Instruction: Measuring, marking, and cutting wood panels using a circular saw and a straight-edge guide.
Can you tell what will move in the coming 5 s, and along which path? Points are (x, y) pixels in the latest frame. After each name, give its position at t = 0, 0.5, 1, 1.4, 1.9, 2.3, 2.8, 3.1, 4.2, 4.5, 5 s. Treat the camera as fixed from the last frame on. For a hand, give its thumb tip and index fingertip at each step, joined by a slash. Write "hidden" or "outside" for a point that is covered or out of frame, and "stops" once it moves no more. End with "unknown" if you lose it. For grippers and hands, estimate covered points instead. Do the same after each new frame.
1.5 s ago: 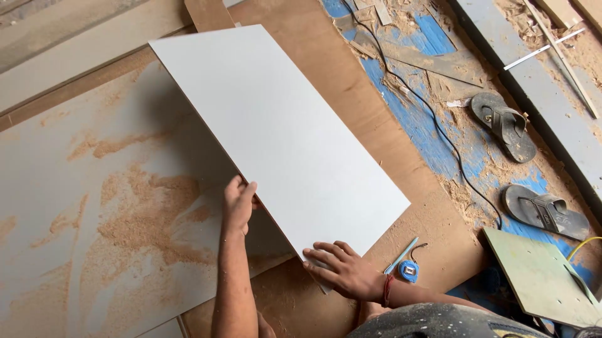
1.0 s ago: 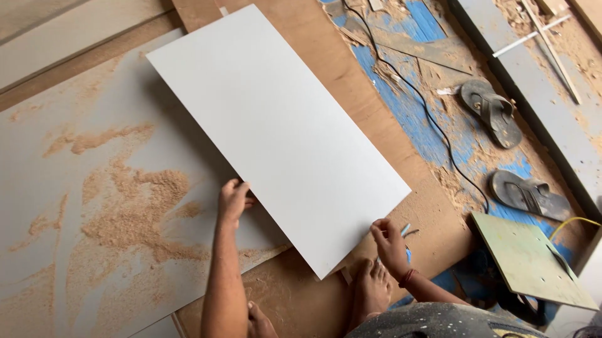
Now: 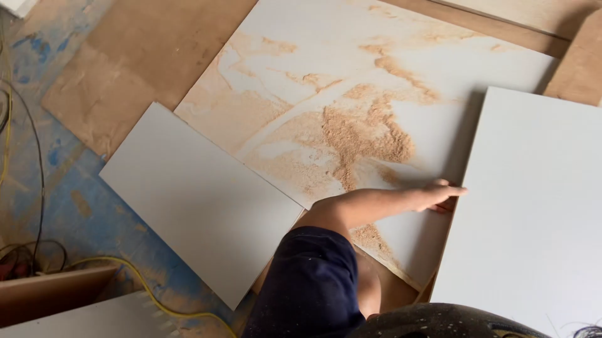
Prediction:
white rectangular cut panel: (536, 221) (472, 219) (290, 204) (188, 171) (145, 172) (179, 160) (224, 146) stops
long plywood straight-edge guide: (578, 64) (578, 64) (578, 64) (578, 64) (578, 64) (578, 64) (509, 154) (514, 161) (550, 187) (557, 196) (560, 190)
left hand: (466, 190)/(451, 189) (416, 219)/(410, 207) (250, 228)/(258, 228) (148, 209)/(155, 215) (141, 203)/(116, 209) (173, 188)/(156, 189) (316, 245)/(314, 238) (312, 246)/(311, 235) (328, 217)/(344, 182) (327, 207)/(345, 178) (330, 199)/(348, 171)

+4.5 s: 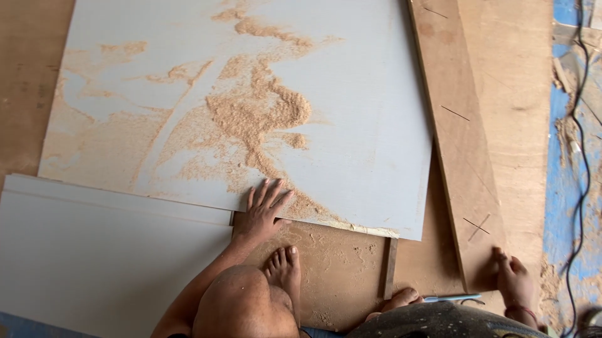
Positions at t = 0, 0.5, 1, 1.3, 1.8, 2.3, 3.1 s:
long plywood straight-edge guide: (456, 117) (457, 114) (450, 103) (457, 95) (490, 125) (479, 111) (479, 111)
left hand: (289, 225)/(290, 191) (288, 216)/(289, 183) (289, 211)/(291, 178) (289, 208)/(291, 175) (290, 210)/(292, 176) (289, 210)/(292, 177) (279, 215)/(294, 186)
right hand: (502, 253)/(501, 264) (474, 255)/(475, 269) (420, 251)/(465, 231) (427, 253)/(459, 221) (503, 258)/(508, 257) (425, 230)/(426, 221) (422, 221)/(415, 227)

